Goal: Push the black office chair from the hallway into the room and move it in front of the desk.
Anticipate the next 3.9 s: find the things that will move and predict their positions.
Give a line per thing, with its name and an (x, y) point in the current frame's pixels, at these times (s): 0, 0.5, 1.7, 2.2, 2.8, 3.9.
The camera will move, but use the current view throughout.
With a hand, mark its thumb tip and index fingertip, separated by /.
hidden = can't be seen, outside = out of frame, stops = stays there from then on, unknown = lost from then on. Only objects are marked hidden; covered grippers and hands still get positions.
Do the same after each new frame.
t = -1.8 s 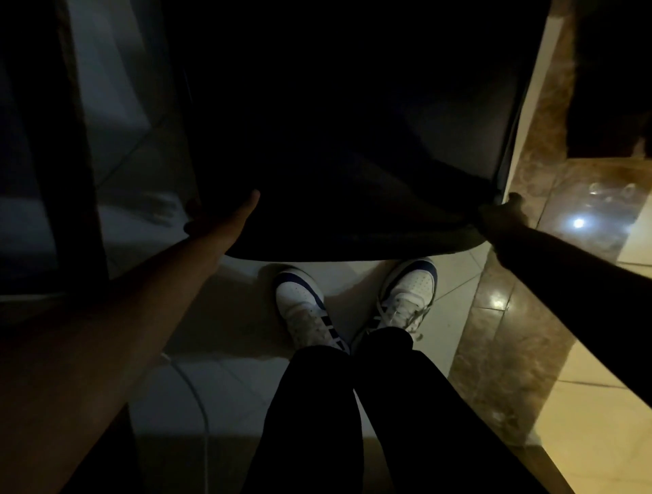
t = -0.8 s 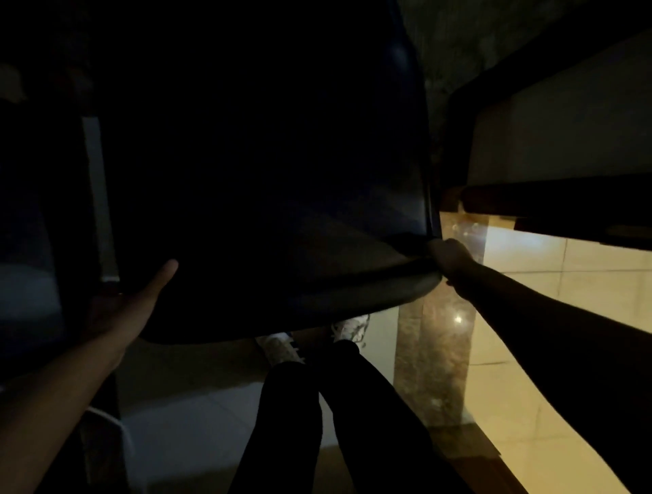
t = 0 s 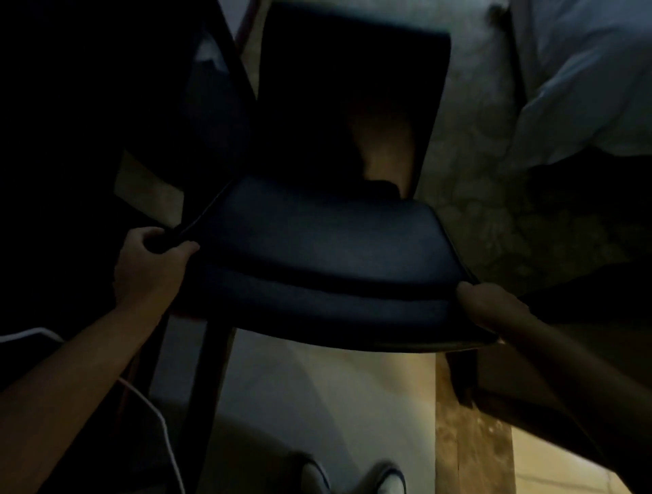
black office chair: (336, 204) (306, 5) outside outside outside outside
left hand: (199, 239)/(165, 230) outside/(174, 4) outside outside outside outside
right hand: (463, 282)/(476, 298) (453, 45)/(457, 70) outside outside outside outside

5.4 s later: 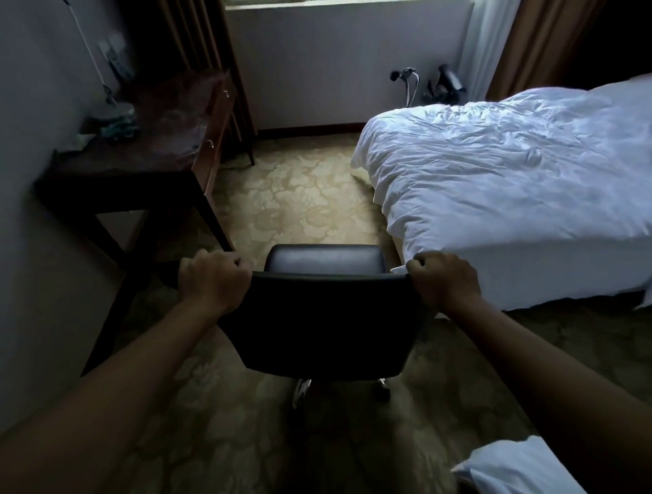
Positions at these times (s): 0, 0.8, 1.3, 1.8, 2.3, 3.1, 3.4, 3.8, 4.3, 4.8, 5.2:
black office chair: (326, 306) (360, 167) (382, 132) (363, 97) (348, 74) (323, 58) (326, 51) (333, 42) (332, 39) (315, 34) (294, 33)
left hand: (240, 256)/(238, 267) (302, 160)/(293, 179) (341, 132)/(338, 149) (331, 110)/(333, 123) (312, 93)/(314, 103) (309, 77)/(311, 85) (310, 78)/(313, 84) (319, 69)/(328, 76) (333, 61)/(339, 65) (321, 53)/(327, 57) (297, 55)/(302, 62)
right hand: (413, 258)/(413, 275) (419, 148)/(425, 159) (415, 110)/(411, 124) (390, 88)/(392, 100) (365, 73)/(363, 88) (342, 58)/(349, 63) (337, 61)/(344, 65) (340, 50)/(342, 63) (336, 48)/(340, 50) (321, 45)/(326, 45) (298, 45)/(302, 45)

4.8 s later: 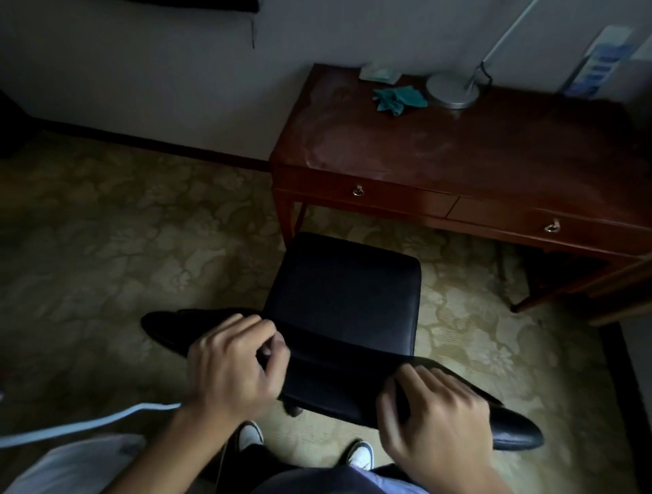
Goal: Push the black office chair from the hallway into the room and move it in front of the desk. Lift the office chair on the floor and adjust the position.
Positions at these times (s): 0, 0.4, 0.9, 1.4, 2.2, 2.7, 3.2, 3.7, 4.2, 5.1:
black office chair: (341, 326) (396, 267) (407, 194) (385, 126) (378, 121) (382, 147) (465, 192) hidden hidden hidden
left hand: (274, 333)/(264, 356) (324, 272)/(318, 290) (341, 175)/(335, 191) (336, 100)/(328, 117) (342, 102)/(335, 117) (355, 109)/(350, 128) outside outside unknown
right hand: (394, 376)/(406, 403) (426, 300)/(441, 320) (414, 201)/(427, 217) (399, 111)/(406, 126) (407, 114)/(415, 122) (435, 154)/(432, 154) outside unknown

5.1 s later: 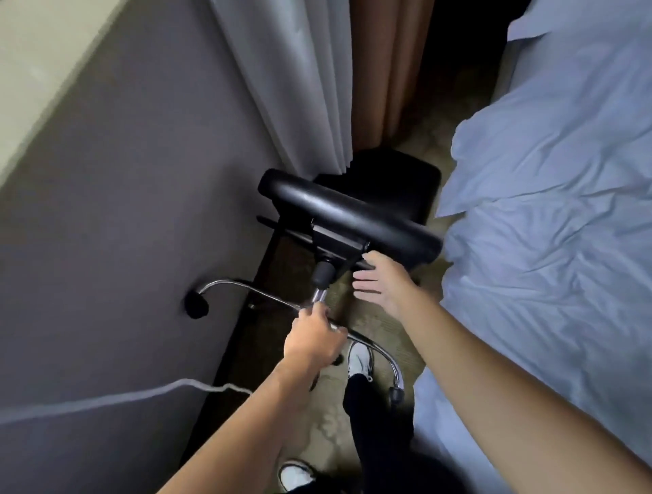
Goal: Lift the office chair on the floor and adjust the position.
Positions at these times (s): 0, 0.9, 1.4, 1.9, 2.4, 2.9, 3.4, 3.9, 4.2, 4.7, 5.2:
black office chair: (346, 229) (342, 230) (340, 236) (318, 256) (312, 261) (306, 271) (301, 304) (310, 351) (323, 383) (299, 401) (285, 404)
left hand: (344, 327)/(328, 312) (327, 350)/(320, 334) (316, 380)/(310, 354) (300, 415)/(289, 383) (302, 421)/(278, 393) (301, 443)/(276, 409) outside/(266, 450) outside outside outside outside
right hand: (361, 257)/(359, 262) (359, 216)/(356, 232) (348, 236)/(345, 248) (311, 270)/(322, 279) (298, 280)/(314, 291) (290, 297)/(298, 309) (271, 348)/(281, 347) (281, 435)/(290, 410) (275, 488)/(282, 458) outside outside

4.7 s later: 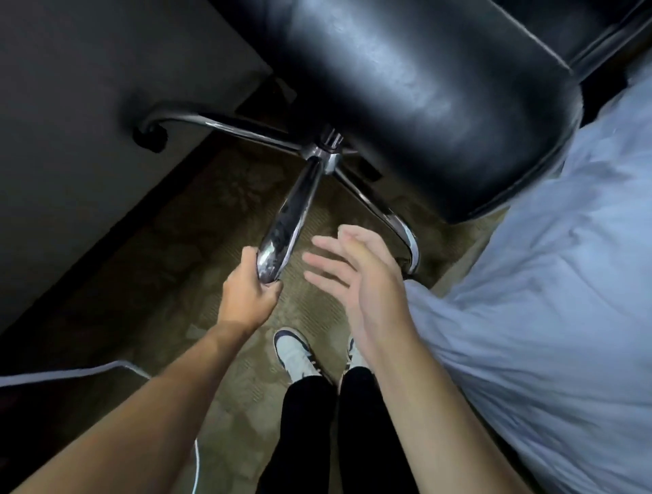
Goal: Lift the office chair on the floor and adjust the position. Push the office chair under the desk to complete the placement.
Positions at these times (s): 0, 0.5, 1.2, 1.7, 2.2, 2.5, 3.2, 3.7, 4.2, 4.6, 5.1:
black office chair: (418, 92) (402, 74) (401, 53) (339, 105) (293, 208) (269, 246) (320, 299) (320, 299) (447, 188) (423, 132) (359, 168)
left hand: (275, 284)/(263, 268) (271, 283)/(257, 270) (207, 131)/(207, 142) (233, 153)/(262, 157) (223, 321)/(219, 324) (208, 370)/(188, 380) outside unknown
right hand: (337, 239)/(331, 233) (504, 188)/(440, 178) (454, 171)/(443, 180) (337, 280)/(352, 259) (316, 344)/(333, 368) (310, 373)/(322, 381) outside unknown

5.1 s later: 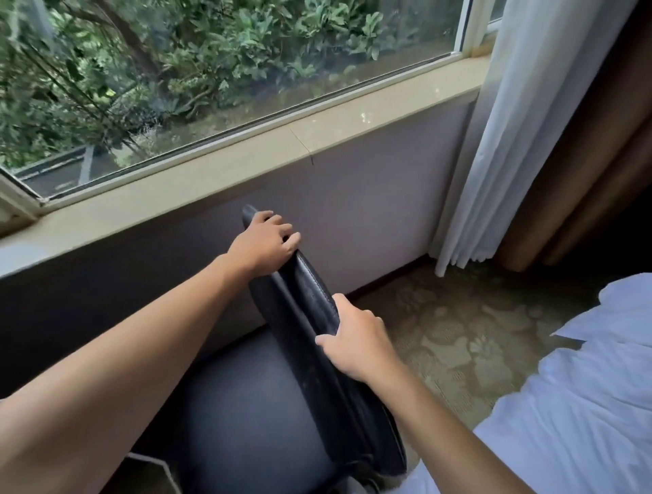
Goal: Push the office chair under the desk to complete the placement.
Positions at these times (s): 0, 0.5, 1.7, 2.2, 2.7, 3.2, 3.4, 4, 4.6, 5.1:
black office chair: (285, 382) (232, 441) outside outside outside outside outside outside outside outside
left hand: (286, 227)/(285, 246) (203, 287)/(209, 307) outside outside outside outside outside outside outside outside
right hand: (322, 331)/(329, 304) (234, 410)/(250, 382) outside outside (7, 467)/(40, 451) outside/(21, 442) outside/(5, 438) outside outside outside

